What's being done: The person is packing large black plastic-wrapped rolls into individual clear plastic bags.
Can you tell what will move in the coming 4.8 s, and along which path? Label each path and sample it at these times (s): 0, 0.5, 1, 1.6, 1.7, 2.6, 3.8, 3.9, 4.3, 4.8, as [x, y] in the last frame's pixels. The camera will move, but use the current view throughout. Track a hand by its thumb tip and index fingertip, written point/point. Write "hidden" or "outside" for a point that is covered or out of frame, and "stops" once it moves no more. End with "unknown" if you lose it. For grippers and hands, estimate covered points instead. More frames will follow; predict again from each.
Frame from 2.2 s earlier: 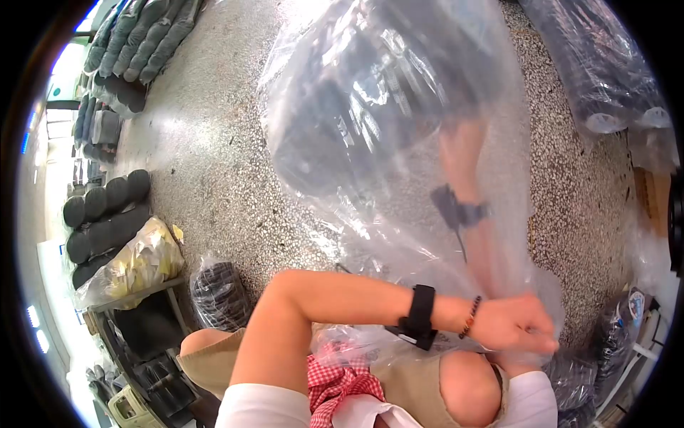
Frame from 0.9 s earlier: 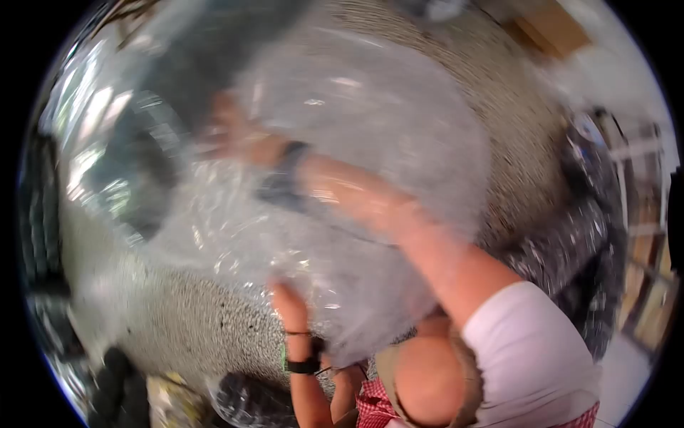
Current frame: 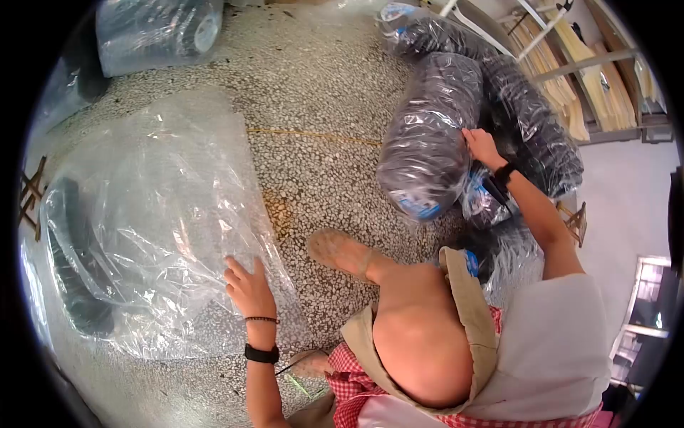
large clear plastic bag: [166, 230] [137, 225] [103, 236] [126, 264] [133, 253] [167, 237] [188, 209] [188, 209] [168, 229] [164, 234]
black plastic-wrapped roll: [430, 134] [443, 126] [296, 163] [137, 221] [160, 199] [115, 246] [105, 250] stops
black plastic-wrapped roll: [534, 123] [534, 123] hidden hidden hidden hidden [511, 117] [511, 120] [412, 115] [343, 112]
left hand: [247, 278]/[253, 257] [178, 272]/[161, 238] [171, 238]/[127, 196] [293, 271]/[269, 234] [261, 286]/[219, 279] [287, 324]/[269, 320] [152, 239]/[125, 220] [252, 230]/[216, 201] [250, 253]/[258, 229] [225, 250]/[214, 219]
right hand: [458, 131]/[466, 139] [477, 118]/[478, 127] [351, 129]/[367, 120] [140, 172]/[140, 168] [175, 167]/[175, 167] [153, 339]/[154, 334] [523, 113]/[533, 109] [517, 110]/[523, 111] [458, 85]/[466, 96] [362, 81]/[367, 83]

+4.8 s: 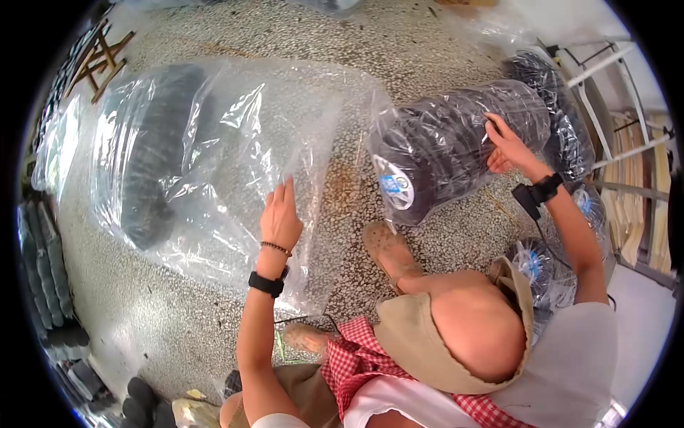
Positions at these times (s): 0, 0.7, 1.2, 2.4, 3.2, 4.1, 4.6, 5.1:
large clear plastic bag: [230, 166] [222, 163] [207, 146] [238, 154] [210, 158] [210, 158] [203, 151] [203, 154]
black plastic-wrapped roll: [460, 148] [493, 171] [457, 157] [204, 135] [194, 154] stops
black plastic-wrapped roll: [281, 411] [281, 411] [281, 411] [281, 411] [258, 401] [449, 149] [522, 155] [388, 189]
left hand: [285, 209]/[288, 176] [300, 197]/[312, 156] [294, 169]/[283, 103] [309, 280]/[306, 272] [229, 412]/[234, 415] [346, 234]/[351, 226] [289, 215]/[306, 189] [273, 206]/[270, 152]
right hand: [484, 123]/[485, 124] [523, 195]/[524, 188] [506, 177]/[524, 176] [203, 220]/[199, 225] [296, 282]/[288, 283] [554, 165]/[553, 171] [542, 156]/[548, 150] [393, 149]/[396, 150]

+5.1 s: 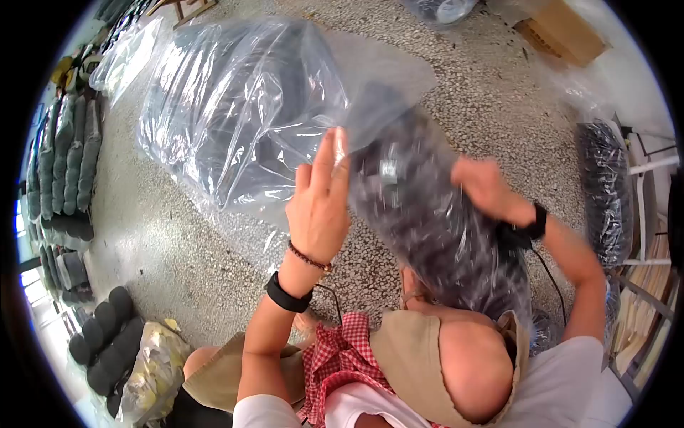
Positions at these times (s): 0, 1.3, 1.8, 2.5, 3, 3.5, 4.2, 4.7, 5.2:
large clear plastic bag: [273, 112] [295, 128] [260, 138] [255, 160] [236, 147] [51, 233] [140, 405] [160, 408] [173, 419]
black plastic-wrapped roll: [438, 209] [322, 148] [291, 123] [274, 203] [274, 203] hidden hidden hidden hidden
left hand: [328, 184]/[344, 133] [338, 223]/[333, 230] [338, 230]/[338, 237] [213, 338]/[206, 329] [274, 292]/[274, 276] unknown
right hand: [456, 174]/[458, 175] [365, 209]/[373, 184] [312, 205]/[309, 192] [356, 92]/[342, 81] [363, 99]/[358, 97] unknown

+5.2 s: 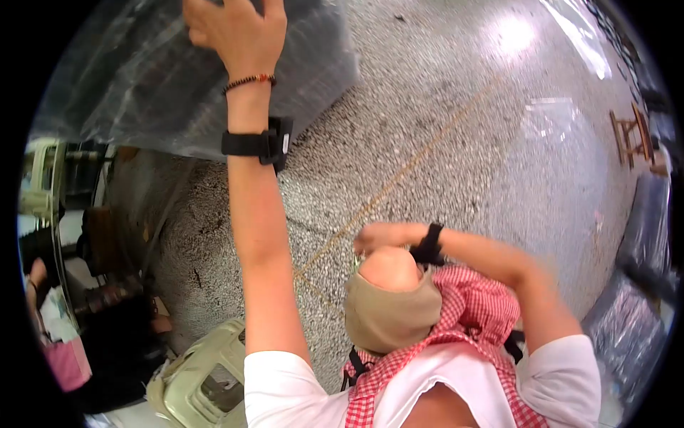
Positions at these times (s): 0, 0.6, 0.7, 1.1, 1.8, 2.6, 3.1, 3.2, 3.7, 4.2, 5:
large clear plastic bag: [192, 80] [253, 50] [257, 42] [209, 43] [191, 48] [217, 50] hidden hidden hidden hidden [492, 166]
large clear plastic bag: [550, 198] [550, 198] [550, 198] [550, 198] [550, 198] [550, 198] [550, 198] [550, 198] [550, 198] [550, 198] [541, 243]
black plastic-wrapped roll: hidden hidden hidden hidden hidden hidden outside outside outside [488, 398] [510, 379]
right hand: [370, 248]/[368, 248] [462, 263]/[463, 257] [446, 277]/[437, 265] [433, 260]/[423, 237] outside [353, 50]/[364, 26] unknown

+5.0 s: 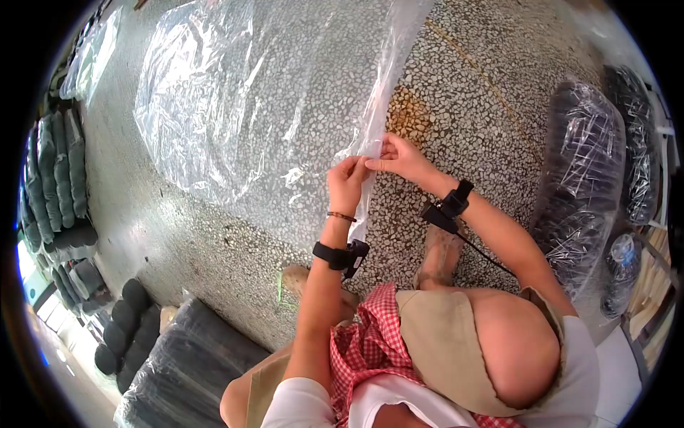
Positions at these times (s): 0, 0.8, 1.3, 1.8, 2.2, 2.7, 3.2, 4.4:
large clear plastic bag: [273, 107] [285, 108] [295, 112] [311, 116] [267, 108] [325, 73] [351, 55] [375, 156]
black plastic-wrapped roll: [577, 187] [582, 201] [569, 182] [344, 159] [274, 156] [306, 51] [242, 51] [320, 92]
left hand: [364, 157]/[366, 159] [312, 154]/[328, 136] [378, 152]/[384, 118] [409, 286]/[448, 273] [255, 225]/[225, 233] [296, 244]/[303, 240] [297, 181]/[280, 160] [519, 170]/[514, 156]
right hand: [368, 156]/[372, 145] [585, 186]/[613, 184] [588, 240]/[594, 243] [328, 147]/[335, 134] [222, 103]/[227, 101] outside [248, 152]/[226, 121] [431, 45]/[446, 37]

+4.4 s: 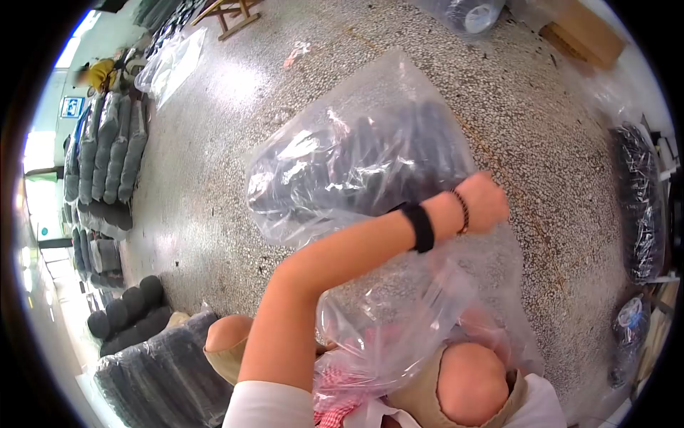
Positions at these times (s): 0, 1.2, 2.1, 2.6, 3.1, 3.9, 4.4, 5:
large clear plastic bag: [395, 225] [438, 169] [493, 166] [506, 181] [506, 181] [523, 182] [534, 261] [521, 293]
black plastic-wrapped roll: [358, 166] [376, 101] [411, 86] [411, 86] [411, 86] [411, 86] hidden hidden
black plastic-wrapped roll: hidden hidden [522, 425] [529, 427] [602, 352] [613, 334] [605, 366] [563, 396]
left hand: [495, 231]/[492, 221] [367, 224]/[369, 220] [418, 192]/[407, 191] [498, 326]/[518, 313] [536, 307]/[543, 277] [543, 289]/[539, 291] [554, 388]/[551, 396] [506, 404]/[502, 409]
right hand: [442, 135]/[457, 127] [365, 146]/[370, 143] [502, 398]/[512, 388] [545, 413]/[547, 414] [606, 360]/[612, 363] [623, 341]/[625, 346] [614, 379]/[607, 386] [586, 400]/[591, 400]

